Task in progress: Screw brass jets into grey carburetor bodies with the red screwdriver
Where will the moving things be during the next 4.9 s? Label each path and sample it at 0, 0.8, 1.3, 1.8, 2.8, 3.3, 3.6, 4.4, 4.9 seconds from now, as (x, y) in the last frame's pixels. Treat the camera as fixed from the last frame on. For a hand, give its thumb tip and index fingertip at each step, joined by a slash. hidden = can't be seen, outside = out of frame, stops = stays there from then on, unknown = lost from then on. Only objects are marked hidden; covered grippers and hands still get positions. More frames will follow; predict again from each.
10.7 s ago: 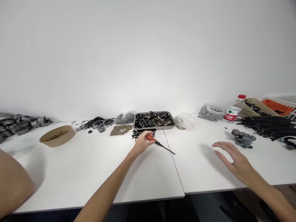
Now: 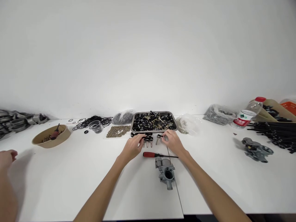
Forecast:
grey carburetor body: (166, 172) (166, 172) (167, 173) (167, 172) (163, 166) (163, 166) (163, 165) (163, 167) (165, 174)
brass shaft with black lever end: (158, 138) (145, 138) (142, 137) (151, 149) (152, 154) (152, 153) (152, 153) (158, 168) (159, 175)
left hand: (142, 140)/(146, 137) (147, 140)/(146, 136) (142, 135)/(138, 134) (151, 145)/(146, 145) (154, 150)/(147, 151) (154, 150)/(147, 150) (154, 150)/(148, 150) (158, 169)/(158, 169) (158, 177)/(156, 178)
right hand: (163, 136)/(163, 138) (155, 142)/(155, 141) (152, 163)/(150, 163) (151, 152)/(152, 158) (156, 144)/(157, 152) (157, 145)/(156, 149) (156, 145)/(156, 149) (154, 147)/(155, 152) (151, 152)/(152, 159)

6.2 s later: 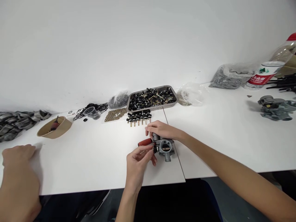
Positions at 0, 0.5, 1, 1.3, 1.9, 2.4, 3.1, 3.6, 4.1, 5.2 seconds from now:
red-handled screwdriver: (149, 141) (149, 141) (147, 140) (126, 114) (95, 115) (97, 115) (97, 114) (93, 115) stops
left hand: (152, 150)/(153, 147) (149, 147)/(149, 143) (149, 142)/(148, 141) (127, 117)/(127, 115) (94, 111)/(97, 114) (98, 111)/(99, 113) (98, 111)/(99, 113) (93, 111)/(94, 114) (90, 112)/(92, 115) (90, 112)/(92, 114)
right hand: (145, 129)/(148, 136) (145, 129)/(148, 136) (145, 127)/(149, 133) (152, 111)/(154, 120) (147, 118)/(150, 126) (147, 120)/(150, 127) (146, 120)/(150, 128) (147, 121)/(150, 128) (147, 121)/(150, 129) (192, 98)/(189, 99)

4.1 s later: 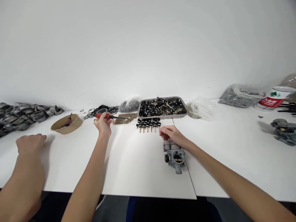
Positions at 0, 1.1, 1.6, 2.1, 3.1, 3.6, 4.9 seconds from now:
red-handled screwdriver: (110, 117) (109, 116) (110, 116) (109, 116) (109, 116) (110, 117) (143, 123)
round brass valve plate: hidden hidden hidden (202, 106) (178, 156) hidden (180, 156)
left hand: (107, 113)/(107, 116) (107, 113)/(107, 115) (107, 113)/(108, 115) (107, 113)/(108, 115) (107, 114)/(108, 115) (108, 114)/(109, 116) (141, 118)/(143, 120)
right hand: (160, 129)/(162, 136) (203, 111)/(199, 112) (203, 112)/(199, 112) (202, 107)/(201, 108) (178, 153)/(174, 153) (178, 156)/(171, 154) (167, 138)/(163, 136)

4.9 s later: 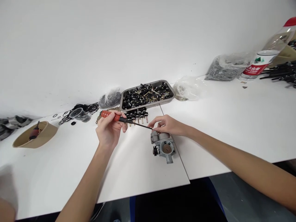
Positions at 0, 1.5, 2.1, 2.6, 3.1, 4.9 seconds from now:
red-handled screwdriver: (120, 119) (130, 106) (150, 119) (169, 127) (156, 121) (144, 124)
left hand: (115, 114)/(120, 115) (134, 100)/(136, 104) (158, 121)/(158, 122) (199, 148)/(204, 140) (173, 134)/(206, 107) unknown
right hand: (153, 130)/(149, 128) (164, 146)/(149, 130) (168, 144)/(151, 136) (165, 146)/(153, 140) (158, 142)/(148, 132) (157, 141)/(148, 133)

